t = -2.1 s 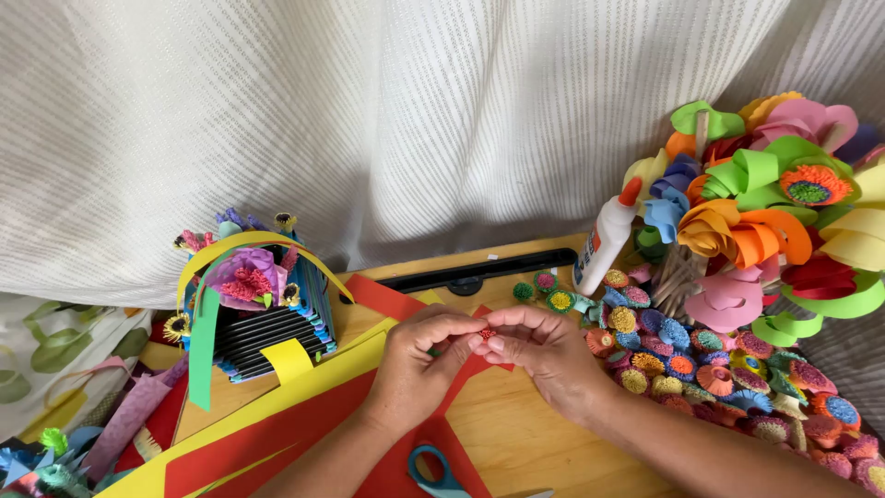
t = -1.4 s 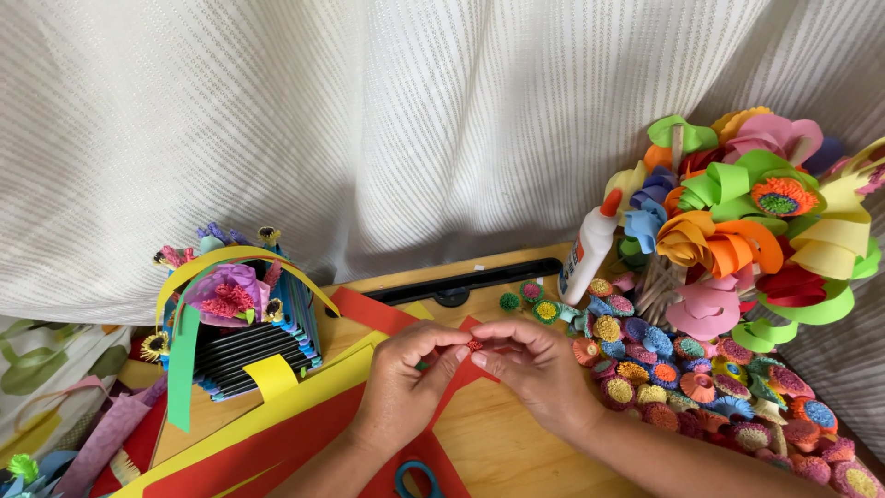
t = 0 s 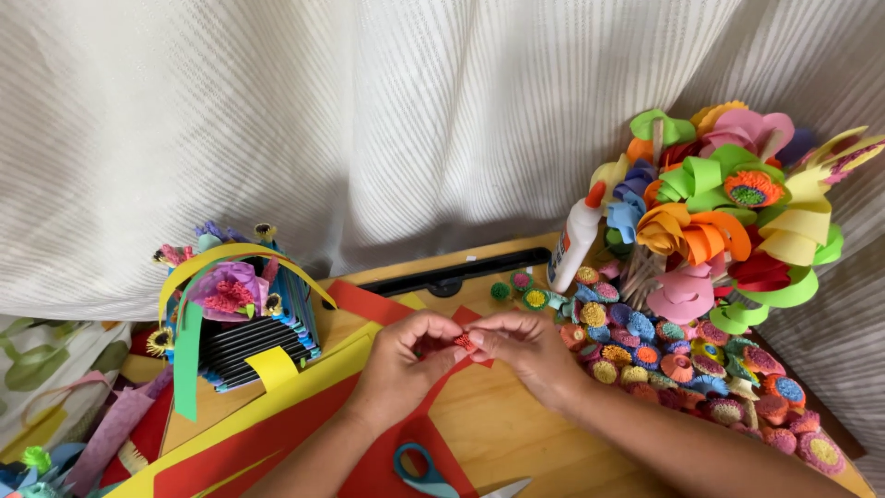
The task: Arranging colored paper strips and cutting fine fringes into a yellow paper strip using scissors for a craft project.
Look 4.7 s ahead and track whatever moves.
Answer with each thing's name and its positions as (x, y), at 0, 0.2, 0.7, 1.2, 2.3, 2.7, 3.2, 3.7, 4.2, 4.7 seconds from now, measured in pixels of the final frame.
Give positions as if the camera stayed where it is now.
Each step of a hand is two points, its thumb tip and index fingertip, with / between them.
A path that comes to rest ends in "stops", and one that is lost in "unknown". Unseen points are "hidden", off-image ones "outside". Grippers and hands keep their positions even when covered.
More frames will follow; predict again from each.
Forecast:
small red fringed paper flower: (466, 340) (467, 337) (451, 320) (483, 297) (477, 291) stops
yellow paper strip: hidden hidden hidden hidden hidden hidden (300, 373) (303, 350) (278, 340) (358, 266)
long wide yellow paper strip: hidden hidden hidden hidden hidden hidden (280, 400) (291, 386) (256, 405) outside
long red paper strip: (259, 437) (259, 437) (259, 437) (259, 437) (259, 437) (259, 437) (238, 463) (210, 495) outside hidden
blue-handled scissors: (463, 492) (463, 492) (463, 492) (463, 492) (463, 492) (463, 492) (463, 492) outside (405, 470) (430, 492)
left hand: (468, 348)/(466, 341) (460, 343)/(459, 336) (445, 314)/(445, 315) (472, 294)/(480, 300) (266, 396)/(279, 402) (267, 385)/(261, 407) (263, 372)/(250, 392) (251, 368)/(252, 371) (214, 318)/(206, 337) (276, 314)/(296, 294)
right hand: (472, 341)/(465, 329) (468, 353)/(464, 330) (444, 415)/(462, 416) (442, 420)/(440, 414) (435, 426)/(424, 380) (436, 425)/(425, 381) outside/(421, 382) outside/(408, 401) outside outside

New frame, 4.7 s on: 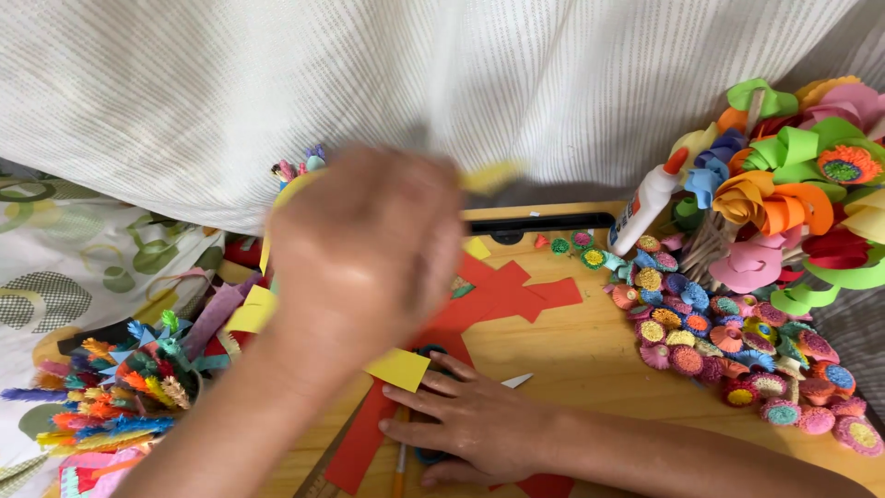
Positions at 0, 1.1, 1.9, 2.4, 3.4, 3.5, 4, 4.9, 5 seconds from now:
yellow paper strip: (473, 180) (530, 326) (541, 333) (555, 351) (586, 374) (588, 376) (601, 384) (587, 354) (584, 350)
long wide yellow paper strip: (376, 361) (312, 326) (296, 308) (304, 304) (387, 299) stops
left hand: (438, 190)/(448, 181) (338, 375)/(376, 330) (384, 340)/(385, 301) (394, 305)/(386, 294) (509, 337)/(522, 315) (506, 336)/(516, 321) (512, 333)/(518, 325) (503, 280)/(510, 280) (502, 278)/(508, 276)
right hand: (421, 480)/(387, 428) (504, 444)/(486, 364) (558, 372)/(563, 366) (566, 391)/(565, 373) (611, 407)/(593, 388) (609, 411)/(593, 387) (567, 368)/(564, 322) (577, 343)/(564, 316) (576, 343)/(565, 316)

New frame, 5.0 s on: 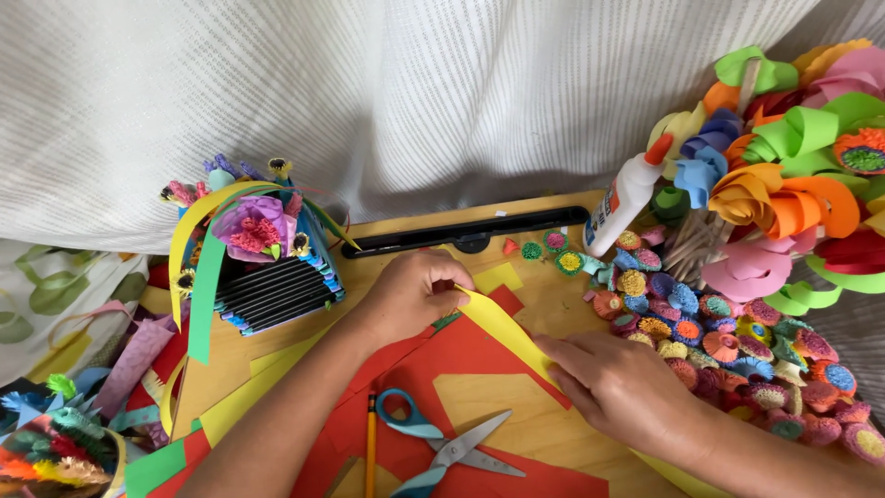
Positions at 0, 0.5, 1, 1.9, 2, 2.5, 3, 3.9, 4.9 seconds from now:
yellow paper strip: (564, 380) (547, 374) (546, 372) (540, 366) (539, 366) (537, 366) (538, 368) (574, 378) (578, 357)
left hand: (465, 297)/(471, 294) (466, 287)/(474, 301) (455, 294)/(470, 302) (461, 307)/(457, 318) (458, 308)/(455, 320) (462, 308)/(455, 321) (465, 308)/(455, 321) (467, 266)/(463, 278) (495, 315)/(501, 291)
right hand: (554, 369)/(539, 338) (561, 375)/(537, 341) (572, 382)/(544, 346) (578, 400)/(537, 356) (578, 400)/(536, 357) (577, 403)/(536, 362) (576, 399)/(538, 364) (571, 363)/(560, 358) (571, 376)/(557, 316)

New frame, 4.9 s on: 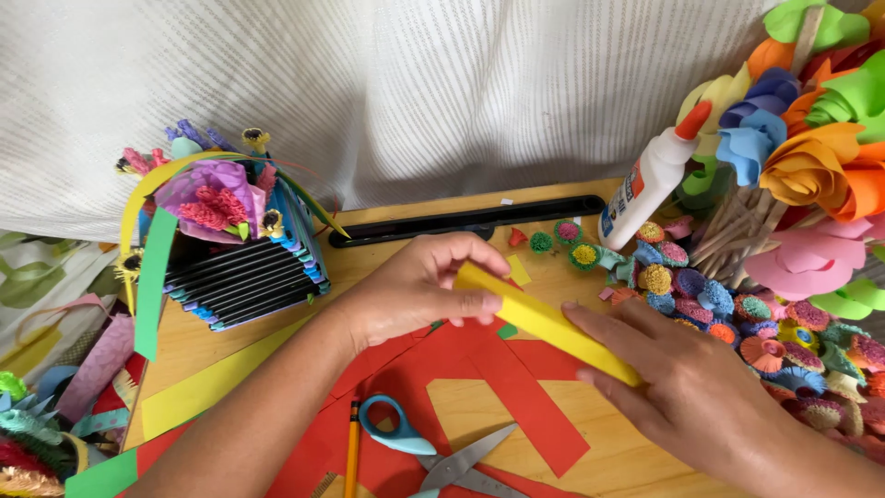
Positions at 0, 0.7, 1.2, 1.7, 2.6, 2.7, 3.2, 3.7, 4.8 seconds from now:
yellow paper strip: (597, 356) (584, 386) (568, 383) (559, 377) (554, 369) (553, 370) (550, 367) stops
left hand: (499, 305)/(506, 278) (479, 306)/(483, 300) (473, 292)/(485, 299) (466, 276)/(467, 298) (463, 287)/(467, 298) (463, 289)/(467, 300) (465, 299)/(463, 311) stops
right hand: (588, 378)/(572, 308) (589, 387)/(553, 348) (579, 385)/(553, 345) (584, 394)/(552, 351) (586, 400)/(559, 359) (587, 401)/(560, 360) (598, 411)/(555, 361) (592, 415)/(553, 365) (596, 406)/(551, 365)

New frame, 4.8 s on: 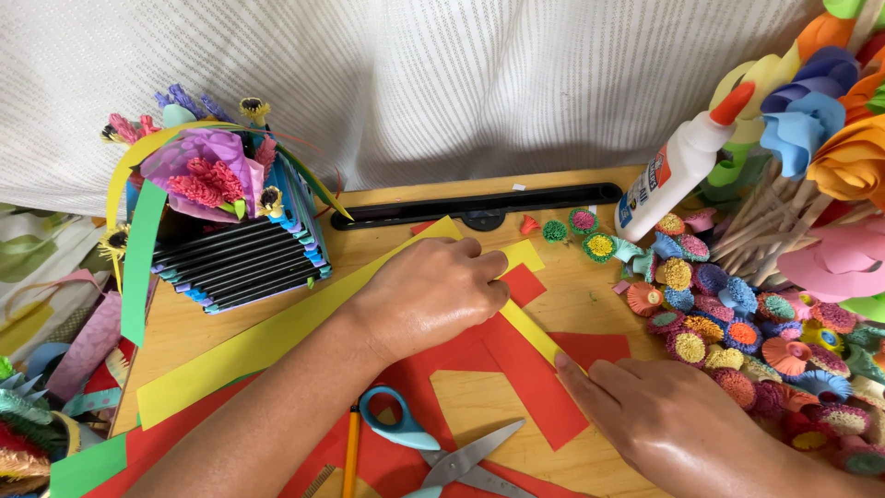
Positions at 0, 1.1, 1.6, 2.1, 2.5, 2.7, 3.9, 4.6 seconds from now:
left hand: (476, 294)/(472, 306) (468, 290)/(469, 310) (454, 284)/(487, 295) (487, 322)/(479, 321) (489, 370)/(505, 295) (494, 377)/(534, 302) (496, 398)/(546, 312) (504, 392)/(565, 331)
right hand: (606, 404)/(562, 361) (608, 401)/(561, 361) (608, 397)/(565, 361) (610, 397)/(565, 360) (602, 393)/(569, 363) (598, 409)/(572, 369) (612, 422)/(575, 375) (606, 425)/(570, 375)

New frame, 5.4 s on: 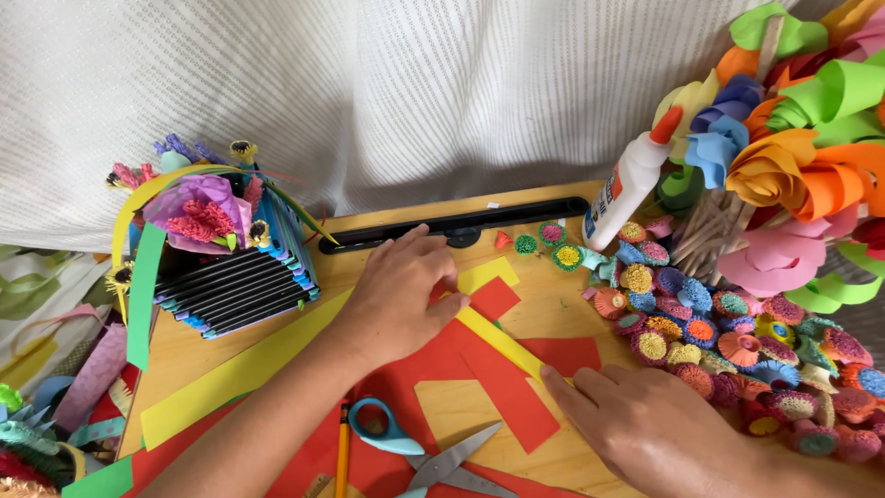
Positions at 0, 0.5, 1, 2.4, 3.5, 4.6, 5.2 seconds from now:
yellow paper strip: (539, 371) (531, 365) (535, 352) (532, 346) (535, 349) (528, 346) (515, 331)
left hand: (463, 300)/(448, 294) (440, 259)/(420, 268) (476, 347)/(502, 289) (460, 348)/(493, 297) (461, 349)/(493, 299) (473, 356)/(500, 306) (464, 350)/(499, 306)
right hand: (589, 418)/(547, 373) (566, 398)/(540, 355) (569, 381)/(547, 342) (567, 383)/(544, 355) (563, 387)/(553, 359) (570, 400)/(565, 336) outside

